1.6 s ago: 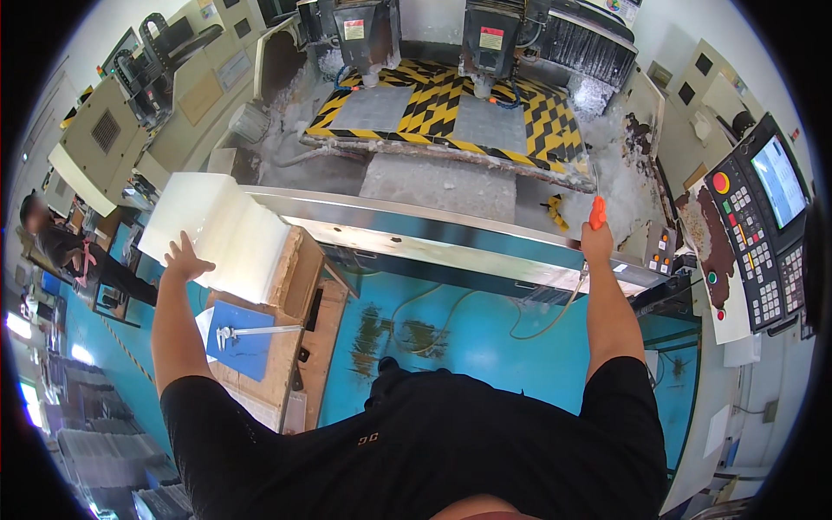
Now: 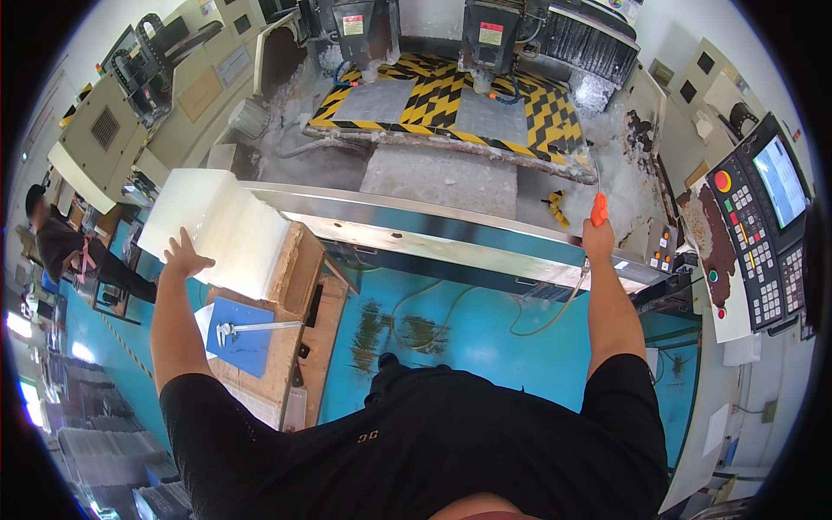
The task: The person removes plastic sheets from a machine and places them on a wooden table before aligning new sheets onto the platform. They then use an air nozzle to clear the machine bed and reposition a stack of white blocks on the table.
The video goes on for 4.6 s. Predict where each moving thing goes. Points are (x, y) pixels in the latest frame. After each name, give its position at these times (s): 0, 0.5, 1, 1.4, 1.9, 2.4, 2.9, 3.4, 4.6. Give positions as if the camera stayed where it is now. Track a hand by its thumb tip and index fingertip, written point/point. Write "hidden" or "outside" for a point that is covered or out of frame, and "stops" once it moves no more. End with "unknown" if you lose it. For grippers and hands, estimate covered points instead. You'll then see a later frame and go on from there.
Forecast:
orange air blow gun: (599, 209) (599, 211) (599, 208) (600, 208) (599, 210) (601, 210) (598, 208) (488, 122) (413, 75)
right hand: (590, 220)/(594, 221) (591, 220)/(596, 221) (592, 219)/(597, 219) (591, 219)/(596, 219) (590, 221)/(594, 221) (591, 221)/(595, 222) (588, 215)/(593, 220) (489, 140)/(506, 143) (425, 91)/(443, 86)

